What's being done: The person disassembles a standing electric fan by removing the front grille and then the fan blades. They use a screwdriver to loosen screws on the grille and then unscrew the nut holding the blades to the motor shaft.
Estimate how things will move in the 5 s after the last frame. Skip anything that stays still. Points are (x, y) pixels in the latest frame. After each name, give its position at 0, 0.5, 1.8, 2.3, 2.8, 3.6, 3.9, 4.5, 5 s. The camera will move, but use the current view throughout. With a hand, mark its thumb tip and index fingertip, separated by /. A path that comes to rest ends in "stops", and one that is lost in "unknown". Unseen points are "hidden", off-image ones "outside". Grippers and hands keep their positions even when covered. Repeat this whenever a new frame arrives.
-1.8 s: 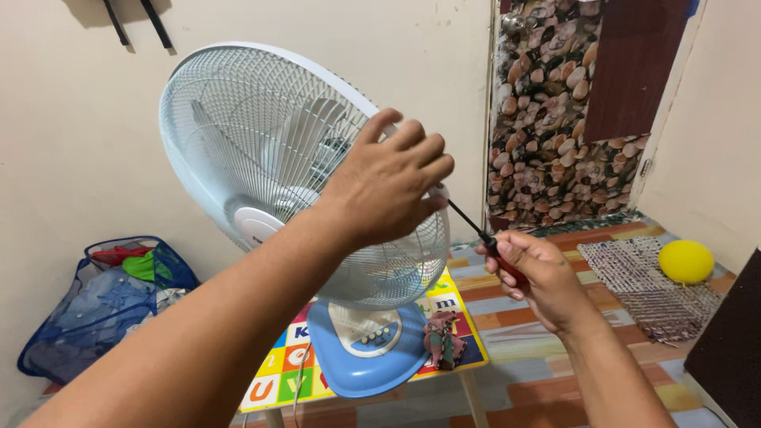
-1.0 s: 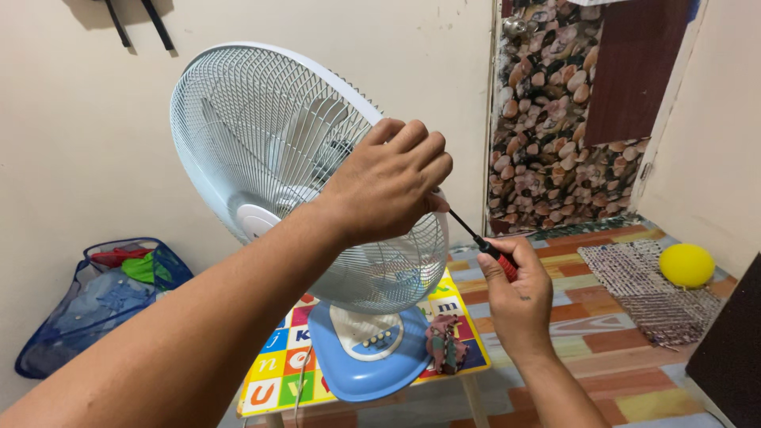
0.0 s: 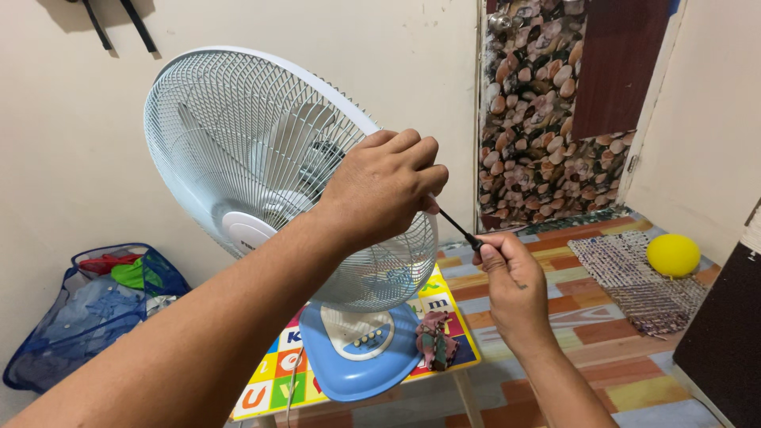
screwdriver with red and black handle: (471, 240) (469, 241) (463, 251) (469, 240) (473, 222) (469, 238) (469, 233) (464, 243) (465, 238)
left hand: (435, 207)/(425, 188) (436, 206)/(425, 189) (427, 200)/(423, 200) (432, 206)/(425, 200) (434, 179)/(424, 167) (432, 193)/(430, 190) (430, 195)/(424, 190) (435, 197)/(424, 191) (432, 197)/(423, 198)
right hand: (483, 248)/(474, 246) (474, 252)/(477, 241) (479, 247)/(460, 262) (470, 253)/(473, 244) (481, 239)/(477, 224) (481, 240)/(469, 239) (477, 242)/(476, 232) (480, 241)/(467, 259) (476, 244)/(464, 248)

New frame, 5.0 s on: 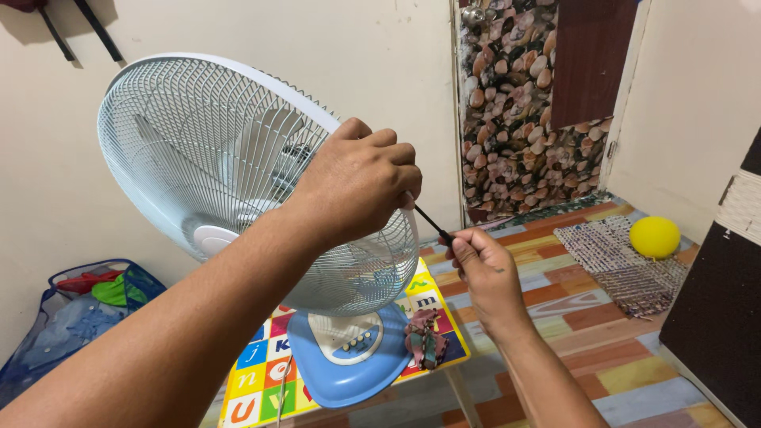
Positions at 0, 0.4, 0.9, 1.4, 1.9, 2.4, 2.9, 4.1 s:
right hand: (456, 241)/(445, 245) (453, 245)/(445, 246) (457, 244)/(465, 238) (456, 246)/(436, 261) (444, 247)/(437, 248) (439, 249)/(442, 250) (451, 240)/(431, 247) (458, 240)/(433, 243)

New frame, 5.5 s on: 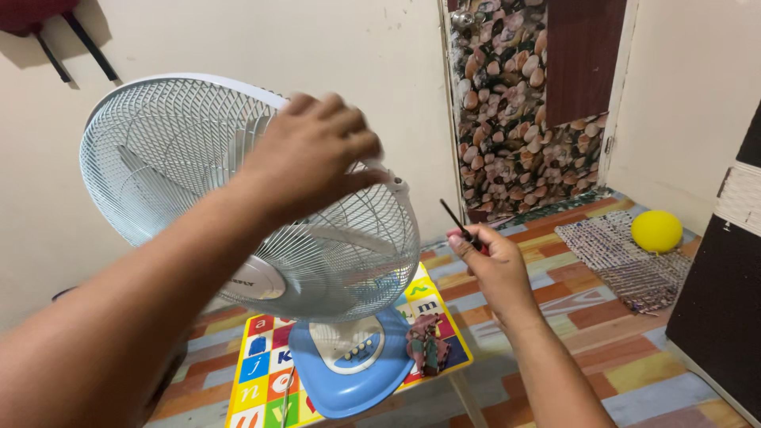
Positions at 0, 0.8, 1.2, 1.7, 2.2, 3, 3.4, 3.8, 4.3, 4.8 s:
screwdriver with red and black handle: (466, 233) (443, 244) (434, 260) (392, 299) (392, 302) (372, 259) (339, 265) (346, 232) (348, 209) (340, 206)
front wire fan grille: (250, 226) (244, 234) (258, 230) outside stops
white plastic grille ring: (268, 97) (366, 171) (375, 173) (312, 367) hidden hidden hidden hidden hidden hidden
white five-blade fan propeller: (244, 196) (244, 196) (244, 196) (244, 196) (229, 222) (199, 235) (169, 241) (185, 237) (206, 235) (217, 238)
brass-colored blade nut: hidden hidden hidden (247, 225) (243, 244) (245, 232) (245, 227) (256, 227) (269, 226) (282, 225)
left hand: (385, 183)/(369, 150) (348, 134)/(326, 117) (346, 127)/(333, 120) (344, 225)/(338, 195) (312, 260)/(297, 238) (309, 223)/(293, 204) (327, 239)/(313, 205) (315, 235)/(299, 193) (298, 237)/(298, 191) (298, 233)/(277, 191)
right hand: (449, 237)/(447, 233) (408, 232)/(412, 231) (401, 240)/(419, 237) (341, 342)/(379, 268) (369, 293)/(397, 260) (365, 261)/(392, 209) (339, 250)/(341, 205) (332, 229)/(345, 198) (333, 212)/(344, 180) (325, 212)/(335, 188)

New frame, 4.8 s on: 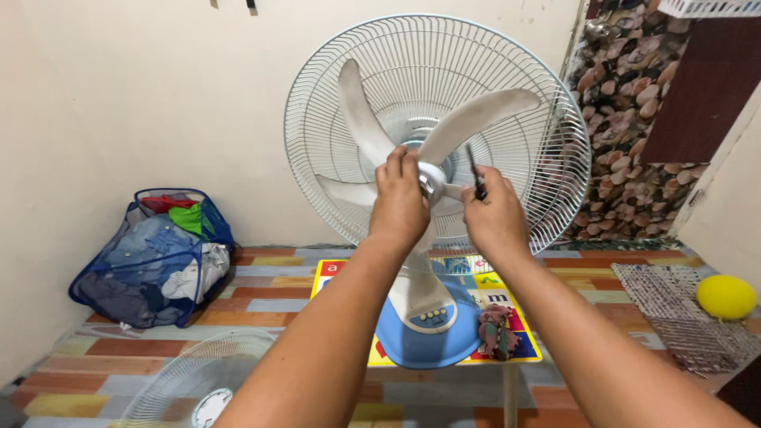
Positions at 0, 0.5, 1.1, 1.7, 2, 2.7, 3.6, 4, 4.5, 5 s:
screwdriver with red and black handle: (478, 181) (480, 192) (449, 159) (439, 166) (433, 155) hidden hidden hidden hidden (406, 152)
white five-blade fan propeller: (416, 178) (408, 173) (400, 169) (404, 169) (402, 169) (404, 166) (409, 168) (409, 170) (407, 167) (396, 160)
brass-colored blade nut: (420, 184) (411, 181) (399, 181) (400, 181) (396, 181) (398, 178) (408, 179) (408, 180) (400, 179) (394, 170)
left hand: (418, 196)/(413, 150) (413, 199)/(398, 146) (414, 183)/(386, 184) (411, 181)/(389, 194) (407, 177)/(391, 195) (390, 174)/(402, 201) (414, 199)/(391, 193) (409, 197)/(390, 195) (411, 169)/(398, 194) (389, 171)/(372, 185)
right hand: (463, 183)/(476, 162) (463, 211)/(480, 182) (426, 164)/(441, 174) (422, 174)/(448, 173) (414, 168)/(445, 172) (418, 174)/(447, 188) (417, 177)/(450, 187) (416, 178)/(450, 187) (419, 175)/(449, 194) (402, 175)/(410, 130)

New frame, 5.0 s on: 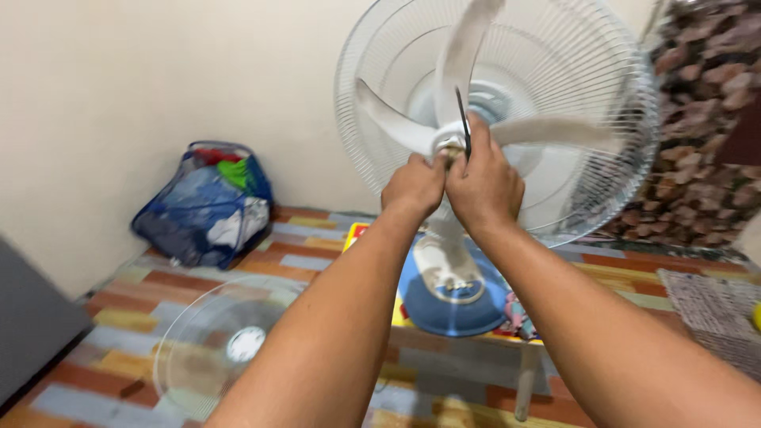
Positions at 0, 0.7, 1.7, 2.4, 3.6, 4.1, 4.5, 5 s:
screwdriver with red and black handle: (466, 133) (267, 232) (167, 349) (196, 408) outside outside outside outside
front wire fan grille: (240, 345) (240, 345) (240, 345) (240, 345) (240, 345) (240, 345) (255, 367) (261, 365)
white five-blade fan propeller: (454, 140) (493, 143) stops
left hand: (444, 152)/(423, 166) (237, 254)/(233, 260) (163, 387)/(146, 385) outside outside outside outside outside
right hand: (459, 156)/(473, 111) (269, 253)/(268, 242) (173, 367)/(165, 350) (191, 419)/(193, 406) outside outside outside outside

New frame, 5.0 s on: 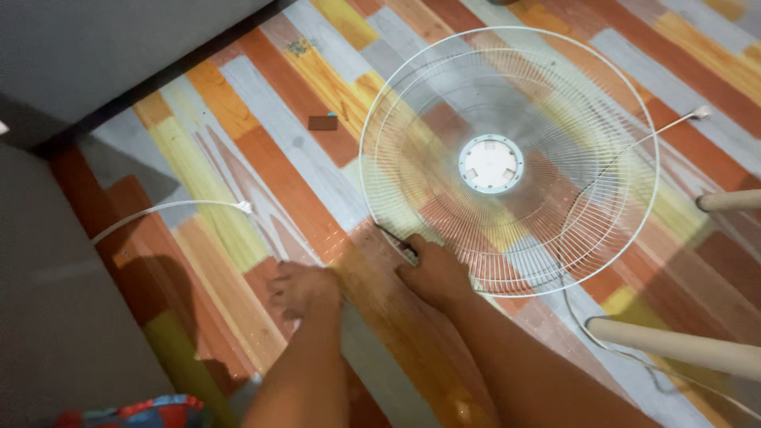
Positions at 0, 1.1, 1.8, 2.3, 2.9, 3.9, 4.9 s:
screwdriver with red and black handle: (404, 245) (426, 216) (598, 221) hidden hidden hidden outside
white plastic grille ring: (214, 291) (280, 288) (312, 349) hidden hidden hidden hidden
left hand: (323, 272)/(291, 272) (400, 200)/(395, 201) (410, 55)/(404, 57) outside unknown
right hand: (402, 271)/(408, 244) (426, 244)/(421, 206) (568, 370)/(551, 179) unknown

